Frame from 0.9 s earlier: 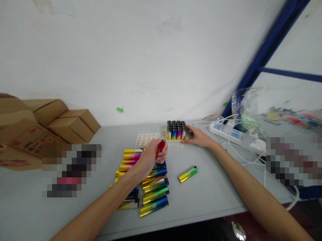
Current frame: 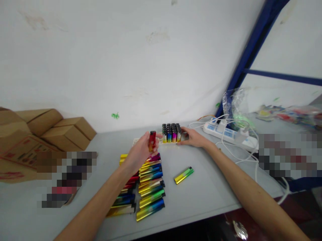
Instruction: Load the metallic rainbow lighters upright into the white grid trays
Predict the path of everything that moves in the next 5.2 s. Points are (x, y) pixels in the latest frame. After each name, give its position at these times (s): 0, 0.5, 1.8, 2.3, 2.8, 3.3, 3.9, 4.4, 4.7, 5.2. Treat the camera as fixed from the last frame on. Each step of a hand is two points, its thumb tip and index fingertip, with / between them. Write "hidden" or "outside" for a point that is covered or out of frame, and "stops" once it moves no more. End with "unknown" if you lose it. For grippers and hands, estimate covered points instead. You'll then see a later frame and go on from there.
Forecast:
red-gold metallic lighter: (152, 141) (158, 127) (160, 131) stops
green-gold metallic lighter: (184, 175) (184, 175) (185, 166) (156, 150) (152, 153) (153, 152) (153, 153) (154, 153) (152, 151) (152, 137)
white cable with yellow tag: (246, 159) (246, 159) (246, 159) (246, 159) (246, 159) (246, 159) (244, 160) (267, 164) (255, 172) (255, 172)
left hand: (152, 132)/(161, 138) (160, 125)/(158, 124) (189, 169)/(188, 167) (158, 140)/(161, 154) (155, 146)/(154, 158) (155, 144)/(155, 157) (156, 145)/(156, 157) (157, 143)/(158, 159) (155, 141)/(159, 155) (155, 134)/(157, 132)
right hand: (178, 145)/(176, 130) (179, 145)/(177, 130) (179, 144)/(177, 129) (179, 145)/(177, 130) (180, 145)/(177, 131) (180, 145)/(176, 131) (208, 134)/(208, 139) (241, 139)/(232, 152) (205, 142)/(201, 155) (190, 124)/(191, 118)

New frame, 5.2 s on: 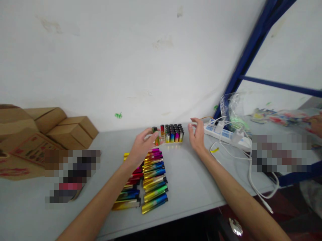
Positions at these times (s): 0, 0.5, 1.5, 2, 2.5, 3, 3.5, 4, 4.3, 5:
green-gold metallic lighter: (156, 136) (161, 132) (163, 131) (163, 131) (163, 131) (163, 131) (163, 131) (163, 131) (163, 131) hidden
magenta-gold metallic lighter: (152, 151) (152, 151) (152, 151) (153, 151) (151, 142) (145, 150) (144, 150) (144, 150) (150, 142) (161, 132)
left hand: (160, 133)/(160, 131) (165, 131)/(164, 130) (162, 133)/(160, 132) (156, 157)/(157, 155) (156, 142)/(157, 142) (147, 142)/(147, 155) (146, 142)/(147, 154) (146, 141)/(149, 153) (151, 136)/(158, 138) (165, 131)/(163, 128)
right hand: (191, 125)/(191, 119) (176, 136)/(184, 118) (174, 139)/(181, 120) (174, 139)/(180, 121) stops

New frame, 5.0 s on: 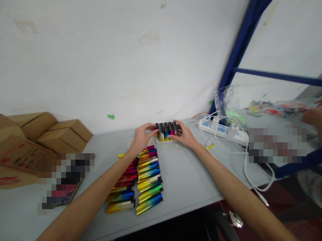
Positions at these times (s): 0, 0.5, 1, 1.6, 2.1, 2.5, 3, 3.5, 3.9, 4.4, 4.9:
magenta-gold metallic lighter: (147, 149) (147, 149) (147, 149) (149, 145) (138, 147) (134, 148) (136, 151) (136, 151) (142, 143) (155, 132) (156, 135)
left hand: (159, 131)/(157, 127) (158, 135)/(155, 129) (152, 155)/(154, 154) (152, 145)/(154, 142) (143, 140)/(147, 143) (145, 144)/(139, 156) (145, 147)/(140, 158) (144, 148)/(140, 158) (147, 142)/(148, 143) (157, 133)/(157, 131) (158, 134)/(160, 133)

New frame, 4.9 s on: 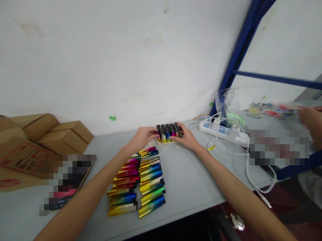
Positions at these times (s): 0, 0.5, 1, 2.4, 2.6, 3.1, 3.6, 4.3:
silver-gold metallic lighter: (149, 158) (149, 158) (151, 160) (142, 150) (143, 150) (143, 150) (145, 149) (157, 135)
left hand: (160, 136)/(161, 134) (156, 140)/(155, 139) (154, 164)/(155, 163) (145, 142)/(143, 155) (146, 143)/(144, 155) (146, 142)/(145, 156) (146, 139)/(151, 151) (160, 134)/(158, 133)

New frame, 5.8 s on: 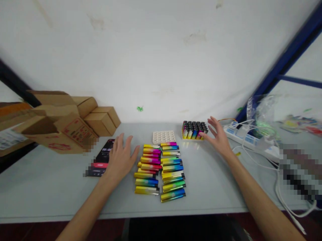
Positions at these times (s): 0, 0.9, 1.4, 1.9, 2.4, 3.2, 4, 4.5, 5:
magenta-gold metallic lighter: (169, 144) (169, 144) (169, 144) (169, 144) (169, 144) hidden (169, 144) (165, 137) (160, 141)
white grid tray filled with lighters: (194, 132) (194, 132) (193, 132) (189, 126) stops
white grid tray: (164, 137) (163, 137) (167, 137) (169, 136) (168, 134) (194, 142) (191, 143) stops
left hand: (138, 147)/(133, 137) (161, 146)/(164, 142) (163, 134)/(164, 136) (169, 138)/(170, 134) (167, 140)/(168, 131) (194, 149)/(190, 143) (169, 144)/(172, 143) (169, 139)/(170, 137) (161, 132)/(162, 146)
right hand: (201, 135)/(209, 118) (179, 140)/(171, 137) (196, 140)/(203, 118) (190, 133)/(197, 113) (191, 134)/(199, 116) (204, 142)/(202, 133) (196, 152)/(194, 134) stops

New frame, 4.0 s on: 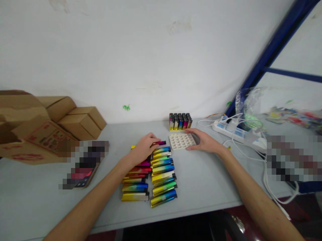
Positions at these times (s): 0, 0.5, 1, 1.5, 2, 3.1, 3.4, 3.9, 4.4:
magenta-gold metallic lighter: (159, 143) (154, 137) (148, 142) (149, 143) (150, 144) (183, 129) (188, 128) (190, 128) (190, 129)
left hand: (159, 143)/(162, 142) (158, 139)/(159, 137) (147, 132)/(150, 148) (151, 136)/(150, 148) (152, 137)/(150, 150) (190, 126)/(187, 124) (194, 129)/(190, 126) (194, 135)/(192, 129) (164, 150)/(165, 148)

